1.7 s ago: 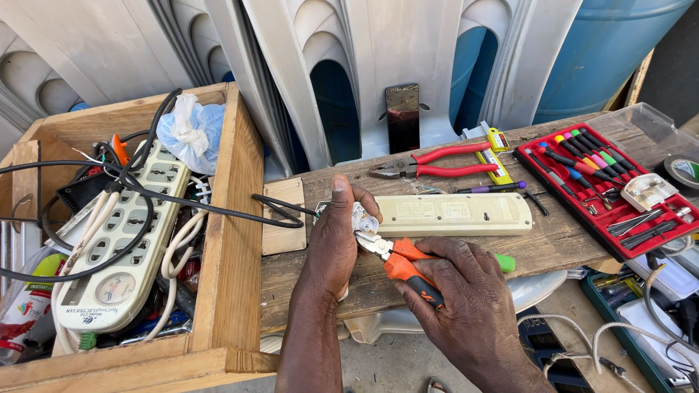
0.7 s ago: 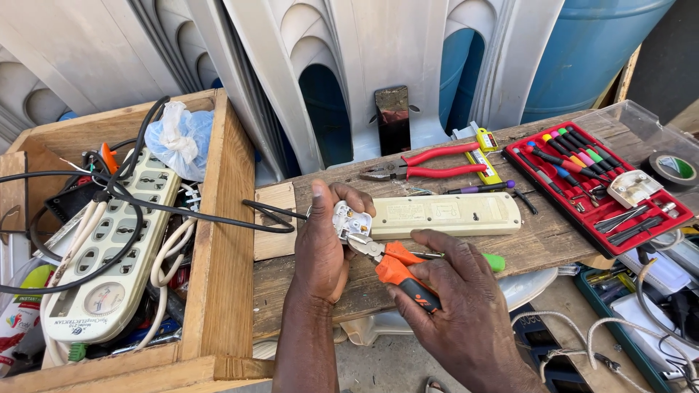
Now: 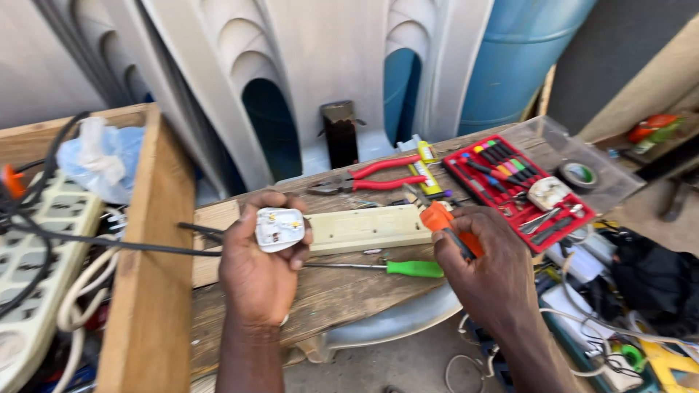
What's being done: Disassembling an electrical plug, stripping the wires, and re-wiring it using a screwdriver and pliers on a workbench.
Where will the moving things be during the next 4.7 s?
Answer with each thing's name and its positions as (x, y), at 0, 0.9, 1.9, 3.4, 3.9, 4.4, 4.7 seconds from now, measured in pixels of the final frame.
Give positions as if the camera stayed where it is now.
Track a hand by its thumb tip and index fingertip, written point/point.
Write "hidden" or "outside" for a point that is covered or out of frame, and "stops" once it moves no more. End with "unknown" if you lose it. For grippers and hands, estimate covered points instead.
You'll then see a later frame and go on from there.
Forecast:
orange-handled cutting pliers: (439, 221) (463, 198) (470, 207) stops
white plug base with brass terminals: (280, 228) (303, 218) (328, 260) (328, 259) stops
left hand: (252, 210)/(279, 204) (293, 233)/(297, 193) (321, 278)/(315, 229) (332, 282)/(325, 229) (333, 281)/(330, 231) (336, 277)/(333, 227) (335, 279)/(332, 225)
right hand: (442, 235)/(449, 234) (468, 204)/(472, 195) (394, 252)/(398, 254) (388, 258)/(378, 258) (372, 243)/(359, 230) (354, 249)/(344, 245) (355, 250)/(343, 244)

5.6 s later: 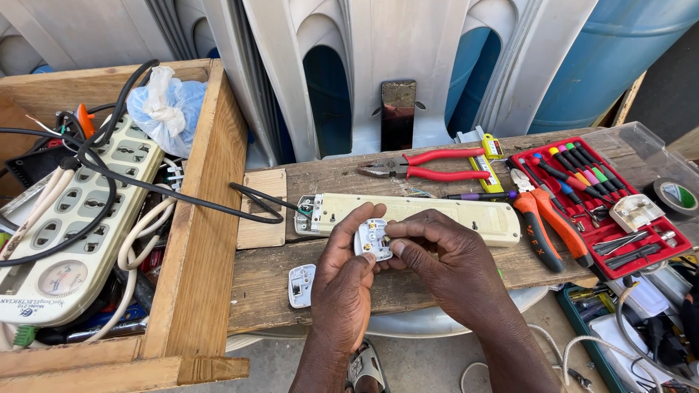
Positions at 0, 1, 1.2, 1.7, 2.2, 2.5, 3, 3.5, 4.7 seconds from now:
white plug base with brass terminals: (374, 240) (376, 239) (376, 239) (377, 240) (377, 240) (377, 241) (382, 243) (383, 245) (389, 250)
left hand: (374, 257)/(375, 207) (381, 262)/(379, 208) (380, 262)/(379, 208) (380, 263)/(381, 209) (380, 262)/(378, 207) (380, 264)/(378, 208) (380, 263)/(381, 207) (379, 261)/(383, 209) (386, 265)/(394, 214)
right hand: (395, 246)/(385, 232) (391, 245)/(385, 222) (395, 244)/(388, 217) (398, 240)/(389, 222) (399, 243)/(389, 225) (399, 241)/(390, 225) (404, 237)/(388, 220) (408, 244)/(386, 218) (407, 245)/(400, 237)

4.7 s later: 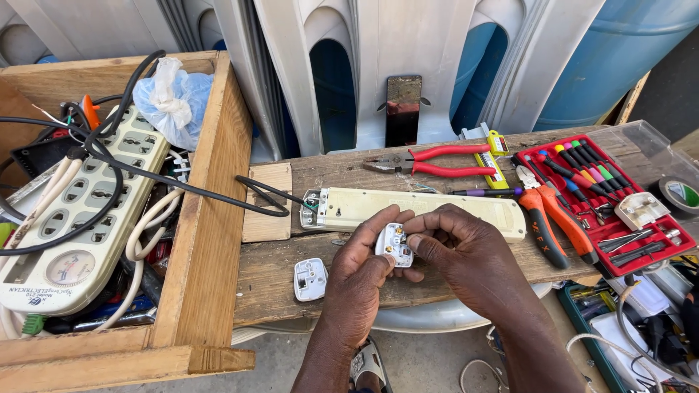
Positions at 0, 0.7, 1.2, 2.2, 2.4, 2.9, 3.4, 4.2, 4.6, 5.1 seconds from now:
white plug base with brass terminals: (394, 245) (395, 244) (389, 241) (378, 232) (378, 232) (377, 232) (371, 229) (383, 233) (390, 236) (391, 236)
small cartridge fuse: hidden hidden hidden (423, 238) (426, 239) (405, 243) stops
left hand: (391, 259)/(399, 209) (392, 263)/(401, 209) (384, 254)/(390, 204) (373, 246)/(372, 201) (373, 246)/(370, 200) (371, 245)/(369, 199) (367, 246)/(364, 198) (389, 253)/(391, 200) (394, 257)/(396, 203) (394, 258)/(398, 202)
right hand: (412, 240)/(405, 231) (416, 240)/(411, 237) (416, 235)/(401, 216) (443, 242)/(427, 241) (448, 243)/(442, 263) (429, 243)/(420, 252) (451, 222)/(435, 215) (407, 227)/(397, 215) (412, 230)/(405, 232) (413, 230)/(404, 228)

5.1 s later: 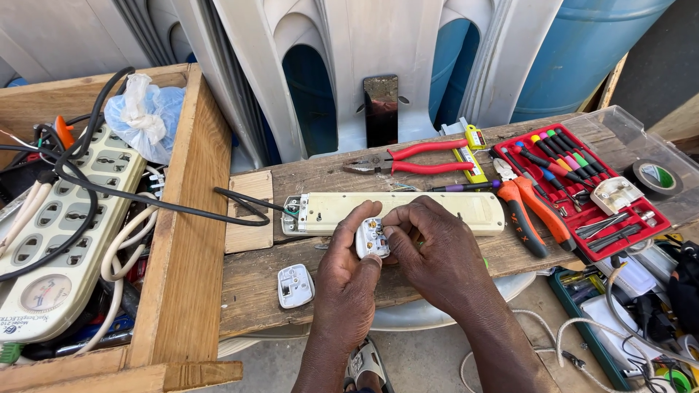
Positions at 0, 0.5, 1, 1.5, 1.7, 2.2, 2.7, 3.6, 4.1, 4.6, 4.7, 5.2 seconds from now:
white plug base with brass terminals: (371, 238) (344, 230) (344, 228) (363, 226) (364, 226) (370, 222) (359, 224) (326, 213) (313, 211) (317, 218) (322, 221) (340, 227)
black power cable: (97, 189) (97, 189) (97, 189) (97, 189) (97, 189) (97, 189) (97, 189) (63, 246) (70, 286) (335, 48) (386, 38) (336, 73)
left hand: (375, 259)/(376, 204) (350, 248)/(338, 199) (349, 253)/(335, 196) (367, 247)/(351, 199) (366, 243)/(352, 198) (369, 240)/(368, 203) (354, 233)/(353, 195) (318, 221)/(309, 191) (306, 224)/(293, 190) (313, 226)/(301, 191) (317, 230)/(318, 197) (318, 226)/(339, 207)
right hand: (393, 230)/(384, 229) (414, 234)/(408, 239) (404, 221)/(396, 211) (387, 232)/(371, 219) (387, 233)/(370, 221) (390, 232)/(376, 208) (394, 238)/(377, 217) (60, 235)/(52, 235) (68, 249)/(62, 253) (323, 127)/(321, 113) (405, 148)/(403, 135) (452, 216)/(455, 205)

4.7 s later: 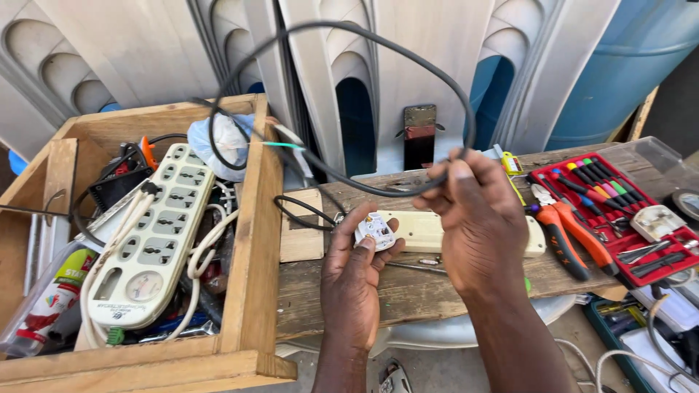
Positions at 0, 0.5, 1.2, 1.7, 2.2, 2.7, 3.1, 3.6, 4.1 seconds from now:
white plug base with brass terminals: (375, 231) (391, 238) (395, 248) (429, 258) (412, 259) (391, 235) (378, 227) (367, 225) (368, 225)
black power cable: (437, 73) (386, 101) (368, 78) (358, 104) (363, 101) (360, 103) (354, 110) stops
left hand: (371, 239)/(370, 210) (373, 236)/(389, 220) (381, 236)/(398, 227) (418, 243)/(429, 232) (427, 242)/(435, 240) (387, 248)/(372, 207) (378, 241)/(355, 206) (368, 239)/(345, 207) (372, 240)/(346, 205)
right hand: (458, 168)/(455, 157) (494, 233)/(495, 223) (452, 235)/(458, 207) (460, 230)/(450, 220) (430, 241)/(421, 235) (459, 227)/(456, 213) (437, 234)/(436, 234) (436, 247)/(431, 243) (444, 243)/(432, 239)

